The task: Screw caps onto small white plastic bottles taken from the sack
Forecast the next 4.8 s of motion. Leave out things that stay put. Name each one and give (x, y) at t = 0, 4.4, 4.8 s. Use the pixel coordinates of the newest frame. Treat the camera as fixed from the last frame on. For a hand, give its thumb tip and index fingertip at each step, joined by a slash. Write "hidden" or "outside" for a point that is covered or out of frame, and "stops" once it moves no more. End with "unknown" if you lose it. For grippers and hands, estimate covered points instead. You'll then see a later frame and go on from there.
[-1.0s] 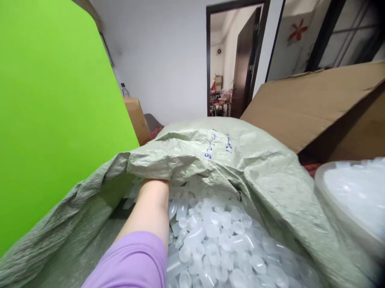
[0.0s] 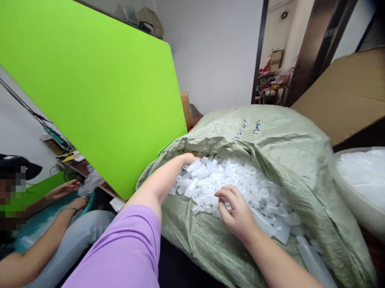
right hand: (222, 202)/(215, 197) (238, 248)/(235, 231) (230, 256)/(232, 235)

